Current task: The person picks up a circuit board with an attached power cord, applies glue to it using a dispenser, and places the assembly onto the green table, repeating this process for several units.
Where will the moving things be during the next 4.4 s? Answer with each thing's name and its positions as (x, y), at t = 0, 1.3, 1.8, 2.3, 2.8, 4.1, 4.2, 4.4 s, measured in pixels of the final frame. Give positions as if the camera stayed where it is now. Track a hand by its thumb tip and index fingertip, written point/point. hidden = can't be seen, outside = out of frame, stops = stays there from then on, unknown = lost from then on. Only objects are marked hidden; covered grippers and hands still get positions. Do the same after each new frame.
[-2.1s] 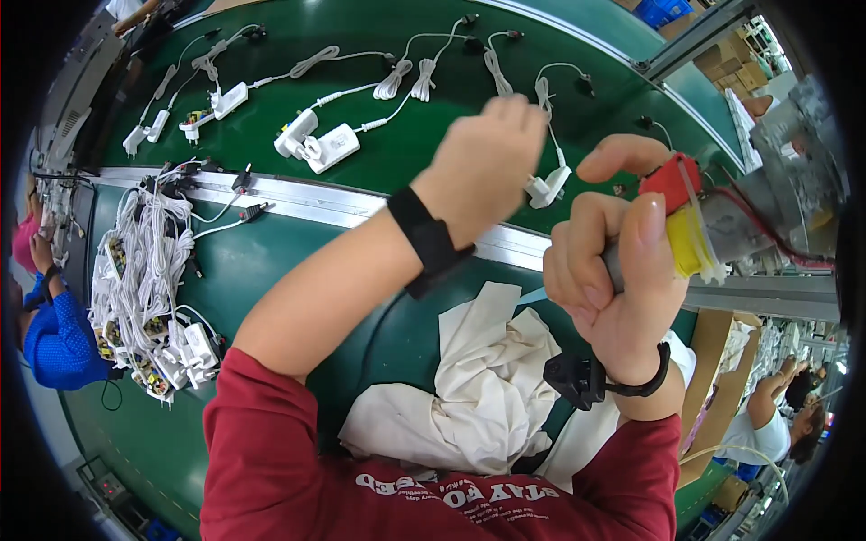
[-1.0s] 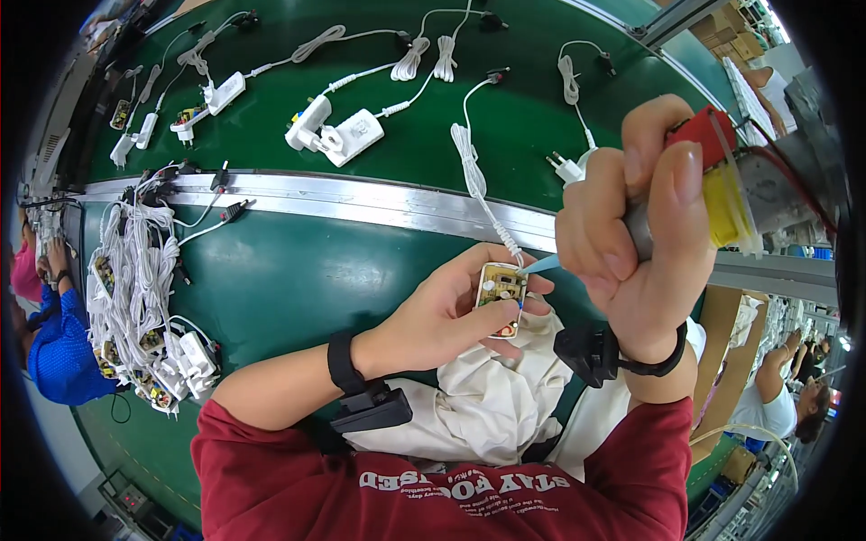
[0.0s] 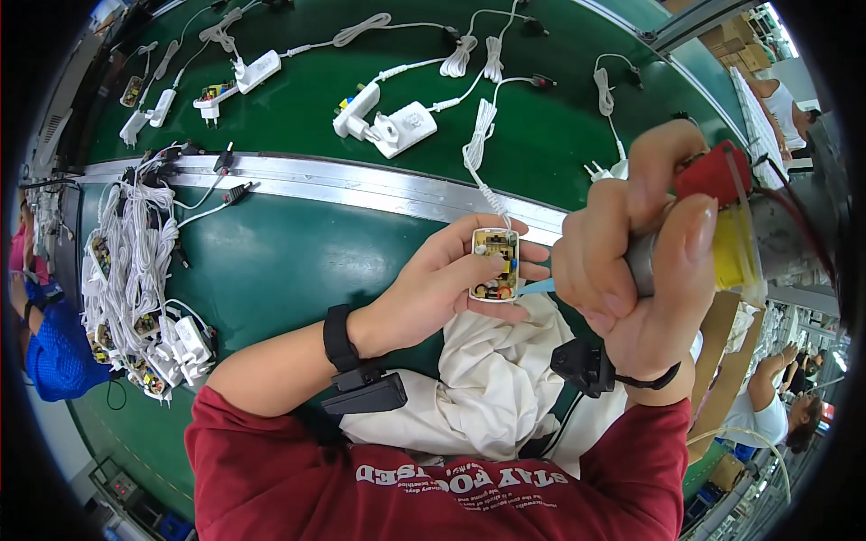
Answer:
glue dispenser with blue nozzle: (724, 248) (686, 239) (670, 183) (660, 164) (649, 156) (638, 186) (635, 187) (615, 184)
open white adapter with circuit board and cord: (494, 264) hidden hidden (468, 150) (468, 150) hidden hidden hidden
closed white adapter with cord: (403, 128) (403, 128) (403, 128) (403, 128) (403, 128) (525, 174) (526, 179) (527, 197)
closed white adapter with cord: (257, 70) (257, 70) (257, 70) (257, 70) (257, 70) (446, 90) (450, 90) (465, 90)
left hand: (501, 260)/(522, 230) (618, 150)/(615, 130) (403, 60)/(474, 80) (486, 353)/(543, 333) (462, 272)/(517, 238) (573, 90)/(533, 57) (576, 97)/(536, 58) (565, 100)/(533, 64)
right hand: (704, 234)/(621, 201) (681, 186)/(583, 148) (629, 119)/(565, 119) (617, 107)/(578, 115) (588, 99)/(566, 111) (587, 138)/(559, 145) (587, 138)/(558, 145) (569, 137)/(540, 141)

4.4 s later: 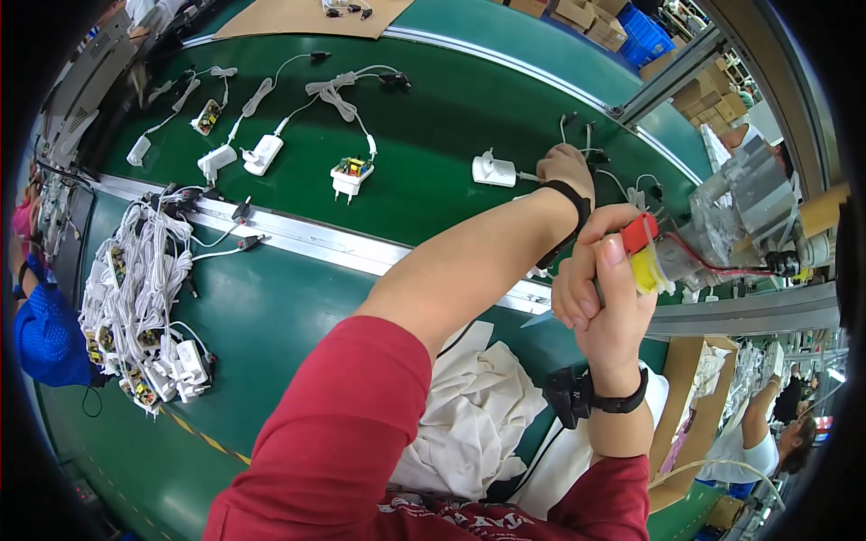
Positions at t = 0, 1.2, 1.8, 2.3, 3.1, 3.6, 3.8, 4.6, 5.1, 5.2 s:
glue dispenser with blue nozzle: (641, 268) (649, 527) (704, 408) (745, 341) (745, 286) (756, 289) (759, 290) (765, 297) (764, 302) (763, 304)
open white adapter with circuit board and cord: (350, 176) (350, 176) (350, 176) (350, 176) (631, 309) (656, 337) (659, 340) (671, 319) (686, 319) (687, 319)
open white adapter with circuit board and cord: (262, 154) (262, 154) (262, 154) (641, 149) (663, 238) stops
right hand: (615, 236)/(590, 235) (631, 506)/(600, 486) (690, 384)/(667, 382) (731, 325)/(721, 321) (732, 268)/(724, 267) (750, 267)/(736, 277) (753, 269)/(738, 276) (763, 274)/(744, 282) (757, 293)/(738, 291) (763, 290)/(741, 284)

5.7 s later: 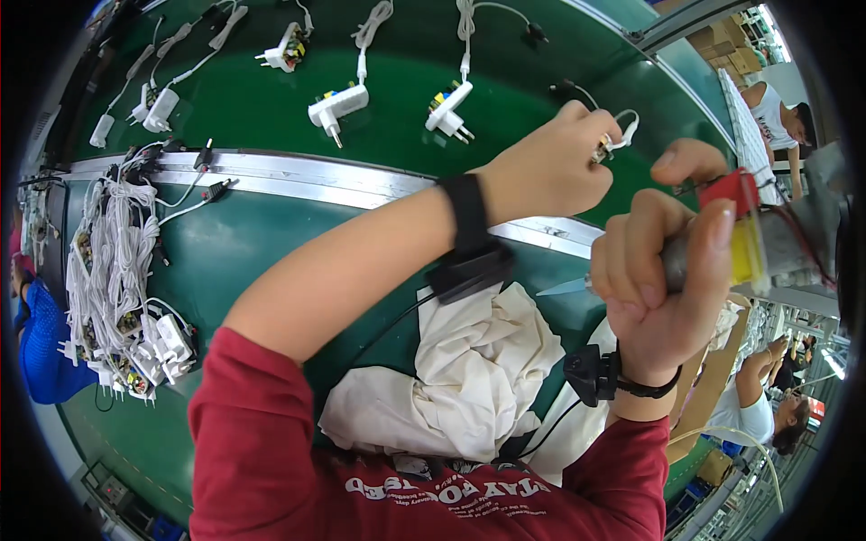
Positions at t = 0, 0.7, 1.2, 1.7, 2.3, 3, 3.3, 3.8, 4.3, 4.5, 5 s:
glue dispenser with blue nozzle: (741, 250) (693, 210) (713, 218) (724, 230) (736, 249) (732, 267) (739, 261) (668, 227) (668, 196) (698, 195) (722, 220)
open white adapter with circuit board and cord: (601, 149) (569, 156) (569, 156) (569, 156) (569, 156) (569, 156) (569, 156) hidden hidden hidden hidden
open white adapter with circuit board and cord: (449, 110) (491, 134) (503, 276) (496, 283) (477, 250) (481, 253) (480, 248) (498, 187) (512, 134) stops
open white adapter with circuit board and cord: (338, 108) (338, 108) (338, 108) (338, 108) (338, 108) (338, 108) (338, 108) (338, 108) (403, 131) (410, 230) (440, 278)
left hand: (609, 173)/(611, 140) (499, 155)/(472, 136) (514, 290)/(531, 252) (506, 305)/(532, 261) (491, 261)/(514, 224) (489, 238)/(526, 226) (487, 237)/(525, 225) (548, 171)/(554, 143) (432, 154)/(419, 142) (465, 240)/(460, 221) (474, 307)/(504, 259)
right hand: (737, 199)/(659, 157) (672, 151)/(617, 139) (695, 144)/(635, 143) (702, 152)/(642, 158) (717, 168)/(638, 162) (710, 177)/(622, 165) (707, 195)/(617, 164) (650, 155)/(566, 132) (626, 112)/(564, 105) (664, 101)/(588, 98) (707, 119)/(624, 139)

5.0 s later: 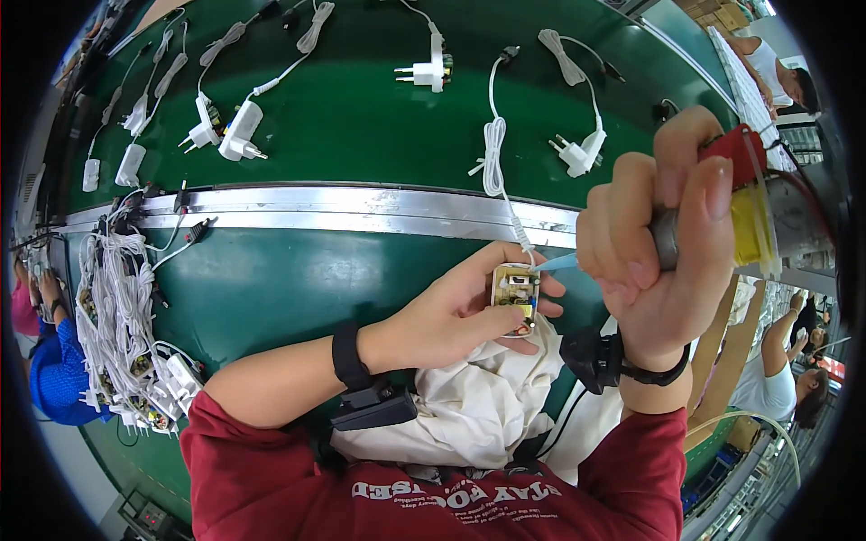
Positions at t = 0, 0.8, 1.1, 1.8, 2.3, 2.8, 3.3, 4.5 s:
glue dispenser with blue nozzle: (748, 227) (756, 261) (768, 269) (755, 253) (686, 228) (655, 214) (693, 190) (734, 238)
open white adapter with circuit board and cord: (514, 299) (494, 269) (498, 270) (505, 265) (527, 212) (545, 165) stops
open white adapter with circuit board and cord: (433, 66) (433, 66) (433, 66) (433, 66) (433, 66) (509, 97) (478, 291) (437, 269)
left hand: (523, 314)/(545, 265) (503, 268)/(526, 230) (507, 261)/(534, 228) (514, 242)/(547, 223) (588, 163)/(587, 127) (532, 126)/(513, 83) (504, 299)/(521, 250) (480, 272)/(507, 223)
right hand: (734, 139)/(664, 158) (739, 171)/(657, 172) (744, 196)/(656, 182) (734, 191)/(633, 153) (660, 167)/(585, 151) (609, 153)/(561, 149) (660, 109)/(604, 130) (706, 145)/(616, 171)

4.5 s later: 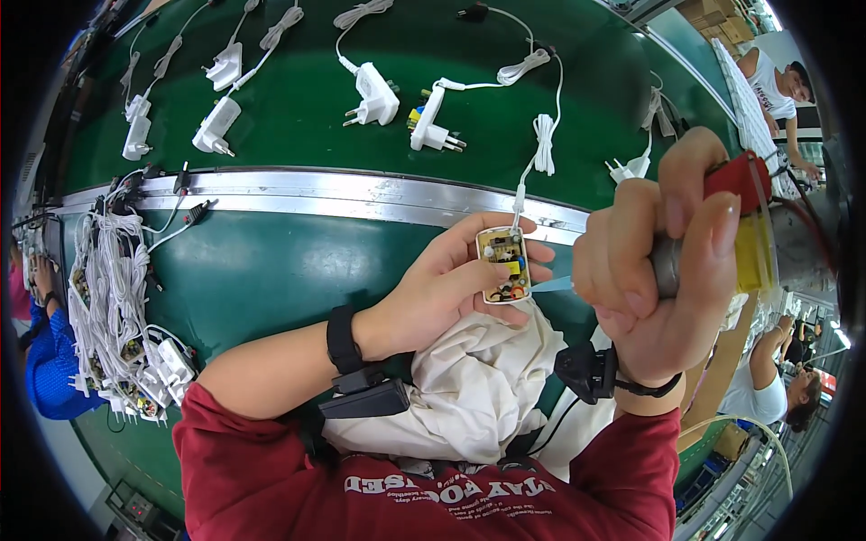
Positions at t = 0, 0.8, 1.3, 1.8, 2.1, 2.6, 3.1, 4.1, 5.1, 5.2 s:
glue dispenser with blue nozzle: (748, 252) (743, 259) (695, 247) (657, 224) (650, 215) (705, 200) (724, 224) (741, 258) (663, 233) (660, 231)
open white adapter with circuit board and cord: (503, 264) (512, 264) (538, 202) (557, 153) (557, 153) (557, 153) (557, 153) (557, 153) hidden hidden
open white adapter with circuit board and cord: (429, 120) (429, 120) (429, 120) (482, 138) (421, 81) (482, 291) (484, 295) (468, 266) (523, 150) (542, 138)
left hand: (502, 269)/(527, 223) (505, 250)/(540, 223) (624, 165)/(639, 128) (479, 127)/(459, 110) (440, 101)/(416, 82) (504, 291)/(512, 269) (511, 309)/(529, 261) (486, 267)/(513, 232) (550, 185)/(570, 151) (568, 170)/(588, 136)
right hand: (734, 176)/(654, 186) (727, 204)/(637, 169) (679, 198)/(597, 162) (615, 166)/(560, 148) (607, 155)/(553, 140) (675, 125)/(602, 118) (705, 130)/(642, 166) (724, 192)/(633, 178) (631, 187)/(555, 143) (623, 189)/(554, 147)

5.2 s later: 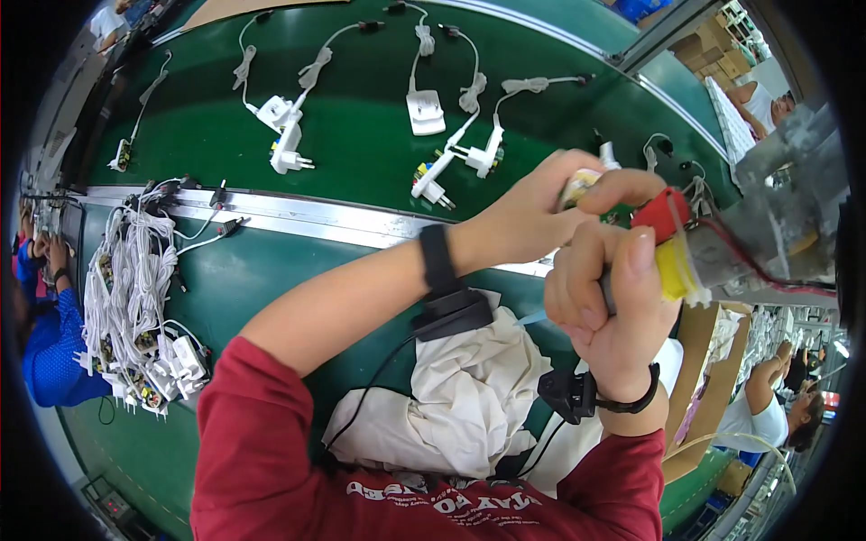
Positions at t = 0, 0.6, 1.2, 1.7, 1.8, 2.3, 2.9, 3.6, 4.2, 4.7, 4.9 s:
glue dispenser with blue nozzle: (671, 268) (632, 248) (668, 229) (702, 239) (702, 240) (716, 253) (705, 264) (693, 274) (657, 269) (665, 283) (757, 406)
open white adapter with circuit board and cord: (486, 153) (484, 208) (481, 264) (499, 314) (497, 311) (491, 298) (481, 288) (490, 288) hidden hidden hidden
open white adapter with circuit board and cord: (433, 180) (433, 180) (433, 180) (433, 180) (433, 180) (433, 180) (433, 180) (433, 180) (433, 180) (567, 173) (629, 211)
left hand: (586, 216)/(605, 184) (486, 159)/(484, 143) (492, 271)/(498, 244) (514, 336)/(532, 296) unknown
right hand: (644, 235)/(585, 197) (591, 203)/(555, 189) (627, 169)/(585, 164) (679, 161)/(628, 192) (678, 162)/(628, 197) (691, 175)/(631, 201) (681, 197)/(619, 213) (658, 211)/(604, 218) (637, 228)/(581, 209) (636, 245)/(590, 232) (759, 380)/(711, 345)

